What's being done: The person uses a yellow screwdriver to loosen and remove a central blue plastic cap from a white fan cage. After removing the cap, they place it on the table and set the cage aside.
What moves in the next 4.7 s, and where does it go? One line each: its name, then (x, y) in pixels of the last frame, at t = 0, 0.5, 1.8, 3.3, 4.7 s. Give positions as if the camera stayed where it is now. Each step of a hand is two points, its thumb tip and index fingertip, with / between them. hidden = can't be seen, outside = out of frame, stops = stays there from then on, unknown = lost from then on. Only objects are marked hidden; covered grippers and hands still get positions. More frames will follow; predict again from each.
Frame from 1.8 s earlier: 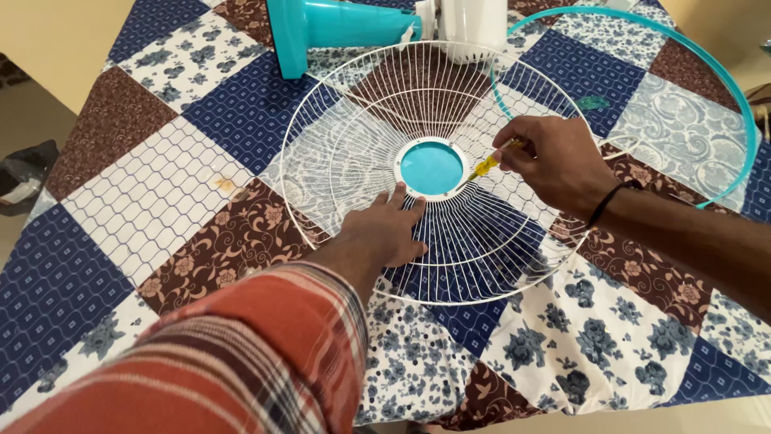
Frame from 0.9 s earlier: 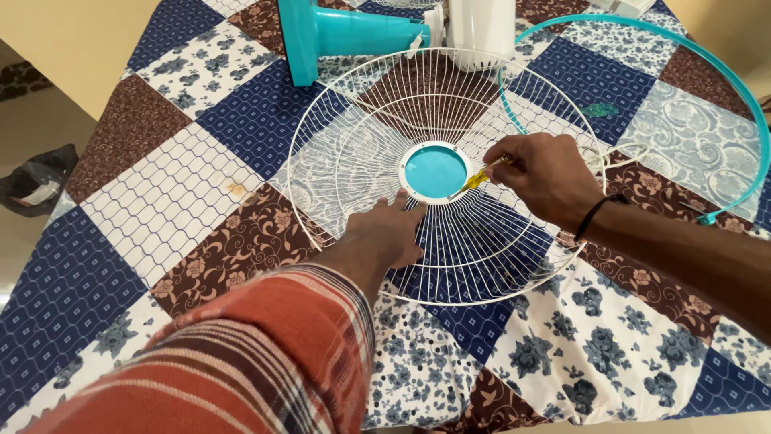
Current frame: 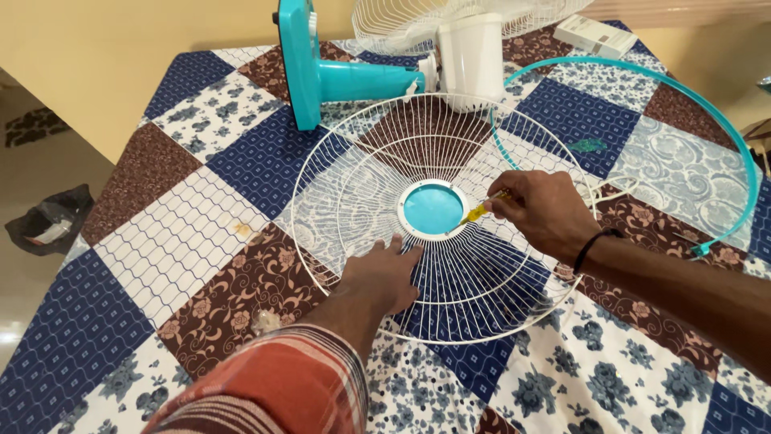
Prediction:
yellow screwdriver: (479, 210) (483, 207) (481, 207) (468, 202) (461, 206)
left hand: (415, 295)/(419, 246) (413, 302)/(412, 258) (415, 300)/(412, 257) (415, 303)/(412, 259) (400, 261)/(398, 218)
right hand: (497, 205)/(496, 201) (496, 200)/(494, 198) (492, 199)/(492, 202) (467, 191)/(479, 203) (468, 198)/(457, 196)

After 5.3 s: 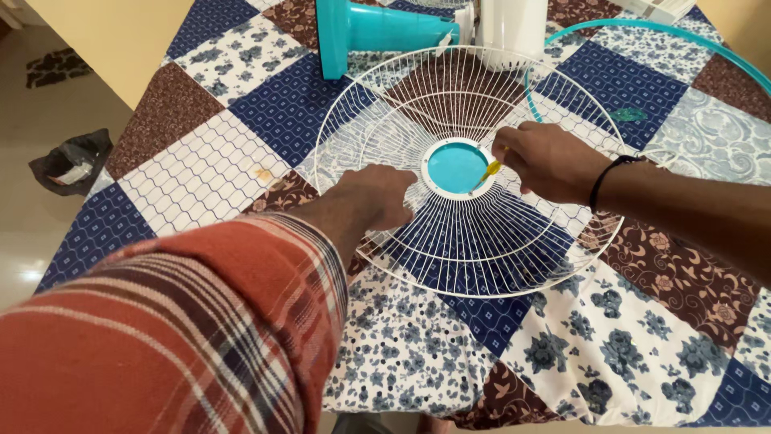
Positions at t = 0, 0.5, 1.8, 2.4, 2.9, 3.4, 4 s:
yellow screwdriver: (494, 168) (495, 162) (494, 163) (501, 162) (493, 161) (504, 153) (504, 163)
left hand: (410, 217)/(411, 179) (408, 226)/(406, 190) (434, 250)/(402, 202) (443, 244)/(422, 194) stops
right hand: (501, 154)/(503, 160) (504, 151)/(500, 151) (496, 161)/(491, 156) (513, 148)/(515, 155) (507, 155)/(488, 159) (514, 141)/(519, 145) (516, 152)/(521, 157)

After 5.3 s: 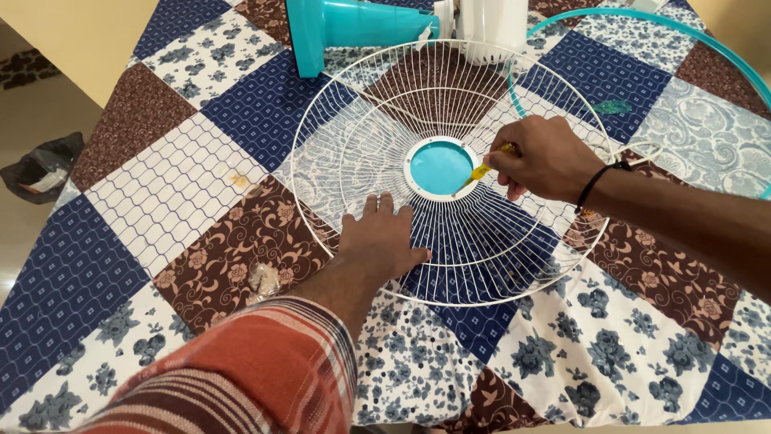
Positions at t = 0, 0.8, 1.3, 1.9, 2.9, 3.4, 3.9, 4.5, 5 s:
right hand: (491, 157)/(497, 162) (485, 166)/(472, 166) (498, 155)/(506, 170) (499, 156)/(507, 171) (496, 158)/(508, 173) (495, 151)/(510, 179) (482, 155)/(498, 166) (502, 151)/(505, 152) (501, 160)/(508, 173)

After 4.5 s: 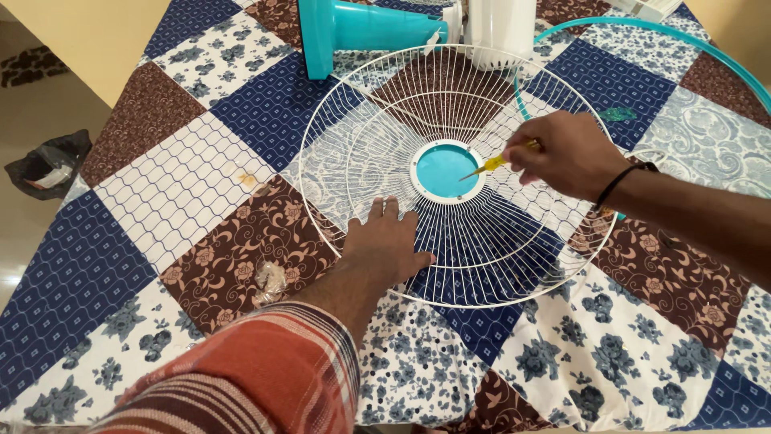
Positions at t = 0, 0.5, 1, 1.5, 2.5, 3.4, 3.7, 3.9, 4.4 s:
yellow screwdriver: (496, 162) (498, 174) (493, 176) (494, 161) (500, 175) (498, 175) (499, 177) (490, 176) (496, 165)
right hand: (509, 153)/(512, 154) (508, 161)/(515, 175) (504, 167)/(511, 168) (508, 166)/(501, 153) (515, 164)/(519, 171) (509, 165)/(514, 173) (509, 166)/(515, 175) (500, 168)/(505, 168) (512, 169)/(502, 159)

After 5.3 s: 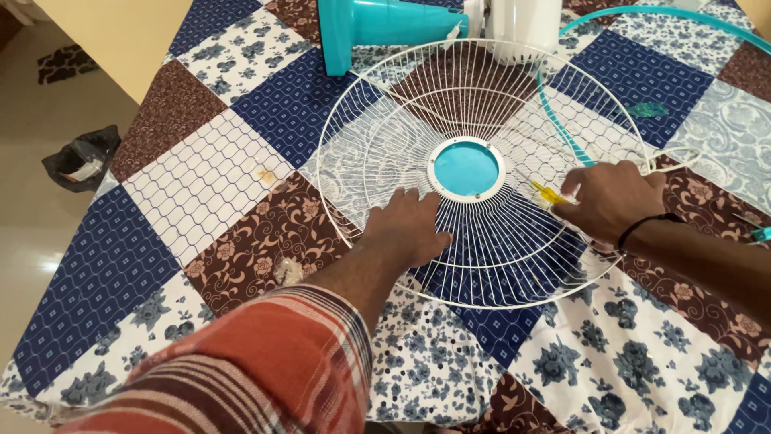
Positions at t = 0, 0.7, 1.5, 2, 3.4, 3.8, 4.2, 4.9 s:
small metal screw: (478, 197) (482, 198) (507, 176) (573, 141) (705, 169) outside outside outside
left hand: (450, 239)/(429, 198) (422, 233)/(426, 206) (419, 234)/(425, 204) (499, 191)/(493, 166) (542, 185)/(530, 177) (597, 188)/(577, 176) (575, 197)/(560, 188) (577, 195)/(558, 190)
right hand: (557, 211)/(569, 202) (482, 199)/(484, 195) (513, 175)/(510, 172) (578, 142)/(575, 137) (694, 174)/(686, 168) outside outside (749, 233)/(744, 225)

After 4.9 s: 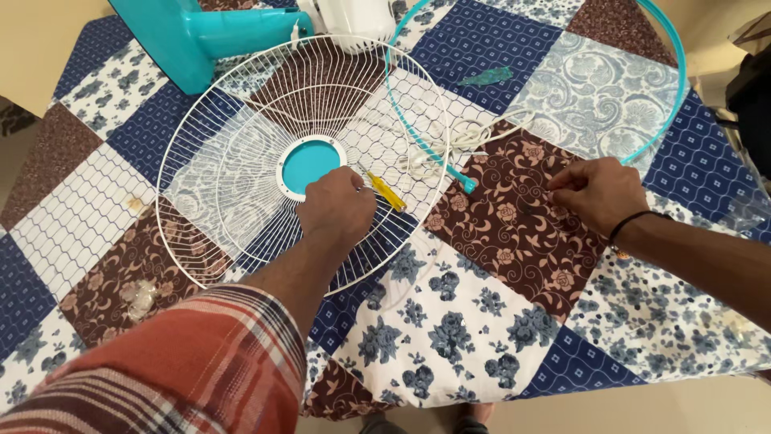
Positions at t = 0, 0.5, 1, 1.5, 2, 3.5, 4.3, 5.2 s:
yellow screwdriver: (384, 190) (384, 190) (384, 190) (387, 197) (396, 167) (348, 146) (349, 145) (346, 140)
left hand: (367, 193)/(359, 189) (374, 195)/(366, 184) (302, 230)/(295, 214) (255, 243)/(253, 228) (257, 225)/(253, 206) (265, 259)/(278, 207) (259, 261)/(257, 194) (259, 258)/(258, 195)
right hand: (554, 197)/(553, 189) (568, 174)/(562, 166) (445, 155)/(446, 155) (383, 217)/(381, 193) (382, 170)/(388, 167) (325, 140)/(342, 147) (325, 138)/(343, 146) (327, 136)/(338, 133)

